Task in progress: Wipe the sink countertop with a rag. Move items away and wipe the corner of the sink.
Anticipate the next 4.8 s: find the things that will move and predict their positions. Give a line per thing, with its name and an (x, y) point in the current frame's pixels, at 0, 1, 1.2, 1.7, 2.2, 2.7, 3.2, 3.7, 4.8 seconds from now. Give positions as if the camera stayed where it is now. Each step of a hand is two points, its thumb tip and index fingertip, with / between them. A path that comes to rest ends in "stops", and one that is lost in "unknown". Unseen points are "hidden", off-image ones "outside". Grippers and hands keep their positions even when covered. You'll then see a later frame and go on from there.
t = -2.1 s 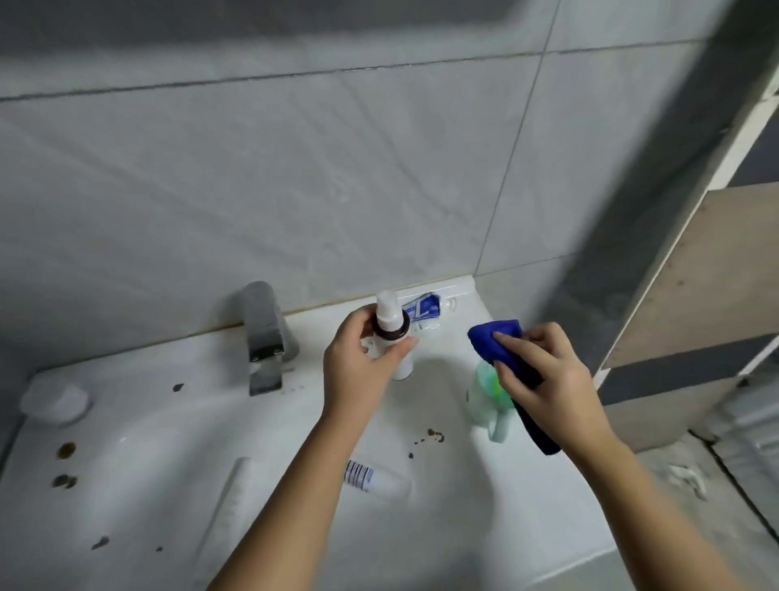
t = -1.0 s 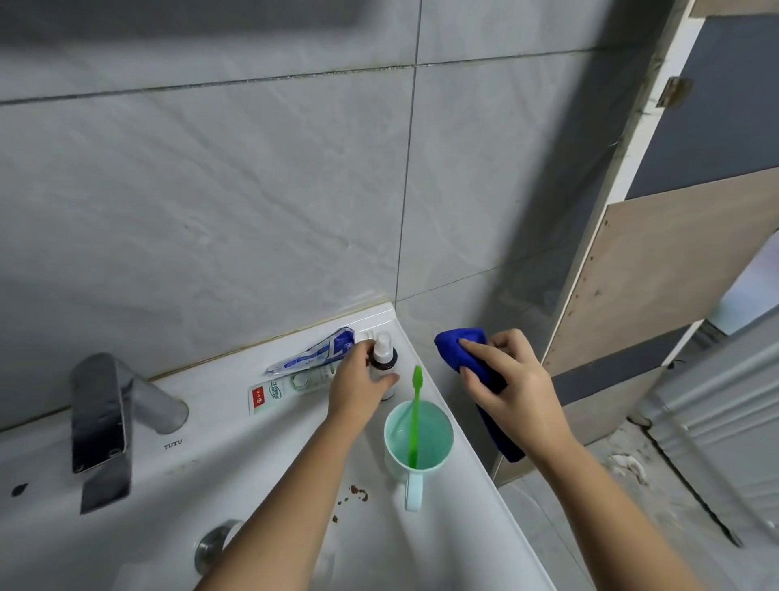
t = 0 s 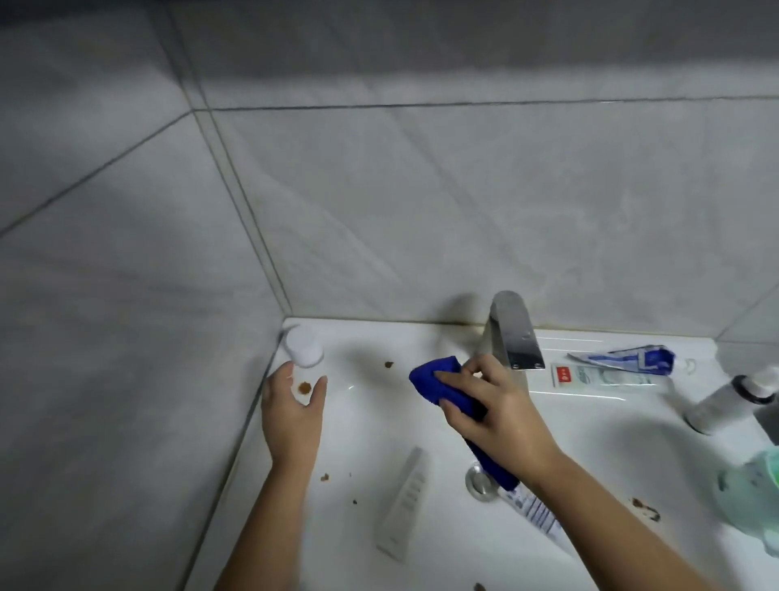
blue rag: (463, 408) (456, 425) (556, 503) outside outside outside outside outside outside
round white jar: (303, 345) (349, 363) (428, 405) (691, 567) outside outside outside outside hidden
left hand: (321, 379)/(293, 365) (363, 377)/(340, 337) (446, 431)/(424, 379) outside/(707, 534) outside outside outside outside outside
right hand: (444, 404)/(435, 375) (441, 419)/(439, 389) (537, 494)/(537, 457) outside outside outside outside outside outside

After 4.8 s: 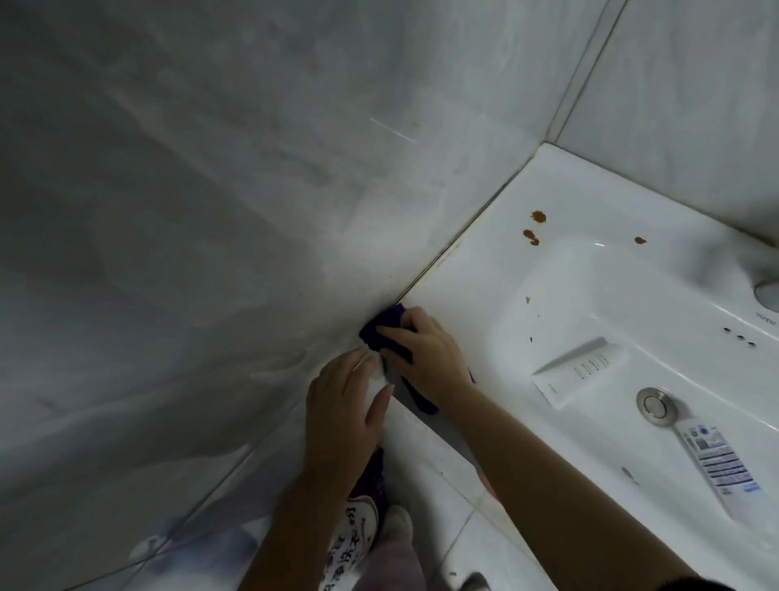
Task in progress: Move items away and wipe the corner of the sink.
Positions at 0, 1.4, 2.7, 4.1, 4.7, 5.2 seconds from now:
blue rag: (396, 344) (522, 243) (576, 228) (634, 234) (704, 270) (728, 265)
left hand: (392, 382)/(374, 362) (498, 274)/(485, 262) stops
right hand: (386, 346)/(382, 323) (510, 247)/(509, 228) (571, 217)/(575, 202) (620, 232)/(632, 219) (689, 264)/(712, 253) (724, 258)/(754, 254)

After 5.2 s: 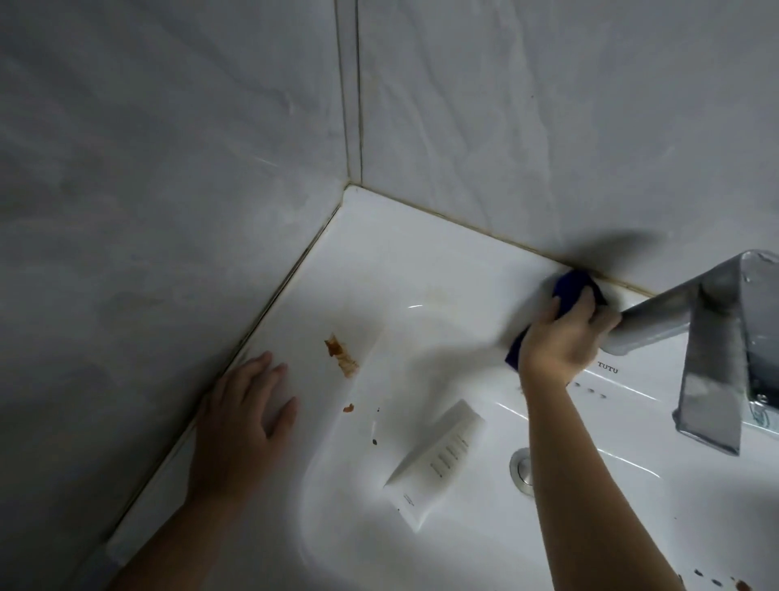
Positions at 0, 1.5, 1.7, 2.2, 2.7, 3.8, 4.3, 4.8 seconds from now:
blue rag: (564, 307) (408, 234) (354, 261) (337, 282) (380, 289) (291, 443) (307, 365) (292, 343)
left hand: (293, 397)/(282, 372) (293, 395)/(284, 372) (295, 396)/(284, 370) (292, 397)/(285, 369) (290, 395)/(283, 368) (247, 518)/(237, 473) (248, 515)/(237, 473) outside/(170, 562)
right hand: (558, 301)/(586, 290) (393, 232)/(396, 207) (339, 260)/(335, 236) (320, 284)/(313, 260) (369, 290)/(360, 266) (290, 460)/(271, 434) (296, 362)/(290, 341) (272, 339)/(271, 310)

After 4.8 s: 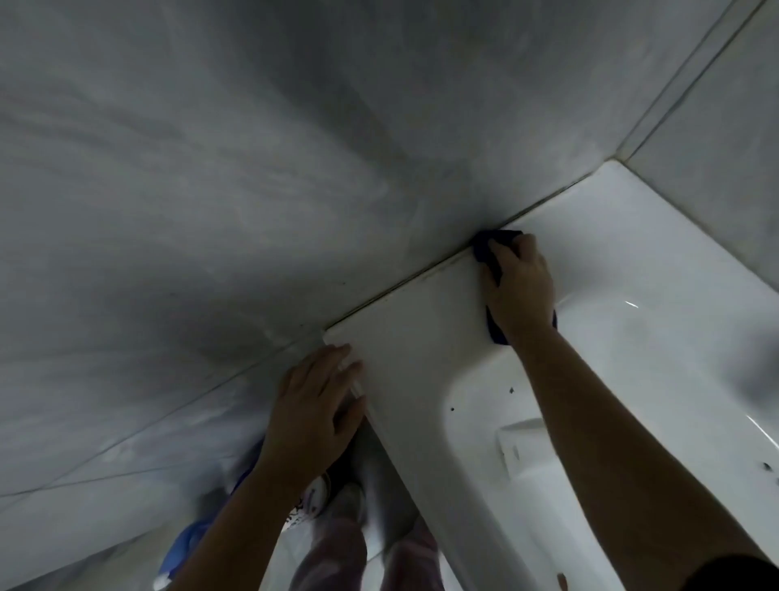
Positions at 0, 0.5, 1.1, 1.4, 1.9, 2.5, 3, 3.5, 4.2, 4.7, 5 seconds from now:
blue rag: (499, 271) (444, 343) (528, 318) (452, 374) (453, 340) (415, 442) (470, 344) (497, 334) (470, 390) (462, 468) (461, 469)
left hand: (361, 395)/(357, 368) (391, 402)/(380, 371) (406, 404)/(391, 370) (401, 409)/(393, 371) (347, 430)/(344, 389) (321, 435)/(317, 394) (397, 389)/(394, 348) (426, 398)/(422, 360) (393, 400)/(393, 367) (368, 423)/(372, 385) (373, 431)/(376, 393)
right hand: (488, 258)/(495, 235) (435, 344)/(434, 316) (520, 306)/(531, 284) (442, 374)/(444, 346) (442, 340)/(454, 315) (395, 458)/(400, 424) (464, 341)/(478, 318) (493, 330)/(500, 310) (463, 370)/(472, 345) (448, 429)/(447, 403) (448, 435)/(448, 408)

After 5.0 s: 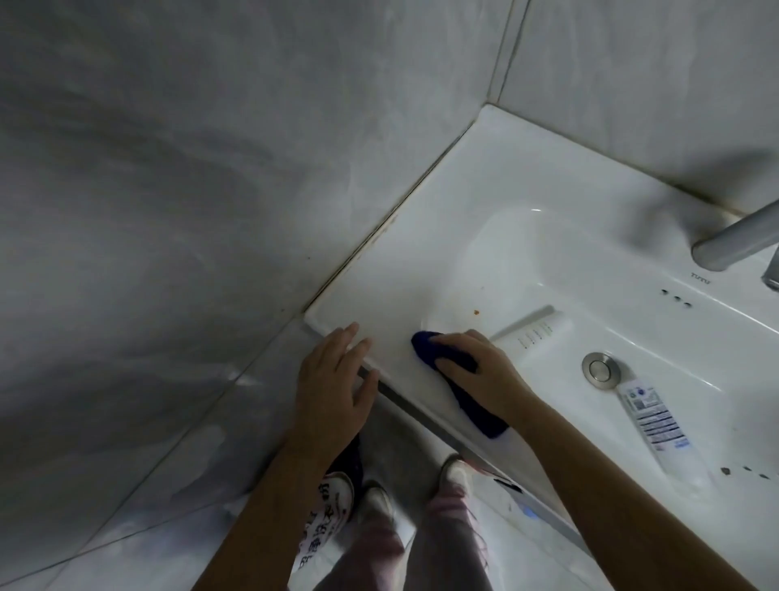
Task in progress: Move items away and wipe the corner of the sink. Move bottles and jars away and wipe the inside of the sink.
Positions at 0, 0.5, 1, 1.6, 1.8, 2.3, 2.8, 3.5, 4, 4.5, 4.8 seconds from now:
blue rag: (458, 378) (435, 362) (474, 245) (472, 265) (439, 357) (461, 402) (427, 393) (577, 483) (686, 433) (654, 405) (663, 398)
white squeeze tube: (528, 336) (528, 336) (528, 336) (528, 336) (528, 336) (528, 336) (528, 336) (528, 336) (528, 336) (543, 330) (560, 325)
left hand: (377, 368)/(368, 343) (386, 359)/(367, 333) (383, 359)/(368, 334) (387, 357)/(366, 333) (377, 369)/(366, 333) (370, 368)/(359, 334) (374, 397)/(358, 367) (485, 416)/(473, 391) (545, 355)/(538, 323) (542, 345)/(541, 317) (559, 342)/(553, 309)
right hand: (439, 356)/(430, 335) (419, 343)/(415, 316) (462, 227)/(468, 209) (469, 241)/(473, 229) (418, 331)/(415, 312) (443, 406)/(447, 373) (405, 395)/(412, 369) (545, 484)/(557, 457) (684, 393)/(683, 378) (652, 368)/(648, 359) (663, 361)/(659, 350)

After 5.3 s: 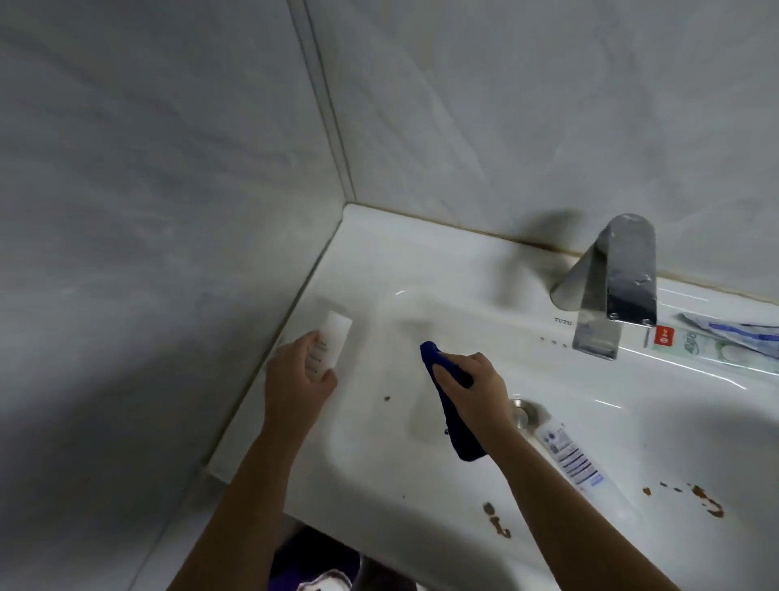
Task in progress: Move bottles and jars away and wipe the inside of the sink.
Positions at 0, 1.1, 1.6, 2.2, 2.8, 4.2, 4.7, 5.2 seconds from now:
blue rag: (453, 400) (649, 502) (714, 554) (611, 499) (486, 356) (401, 415) (380, 420) (429, 361)
white squeeze tube: (321, 351) (287, 359) stops
white bottle with blue striped label: (584, 473) (584, 473) (581, 477) (502, 414) (410, 243) (415, 231) stops
left hand: (330, 377)/(315, 338) (528, 437)/(537, 412) (587, 492)/(613, 473) (499, 440)/(503, 403) (422, 259)/(409, 237) (326, 418)/(319, 390) stops
right hand: (438, 367)/(435, 359) (648, 455)/(652, 448) (714, 505)/(722, 495) (606, 448)/(607, 440) (480, 318)/(473, 322) (399, 391)/(408, 385) (368, 413)/(367, 391) (424, 344)/(432, 331)

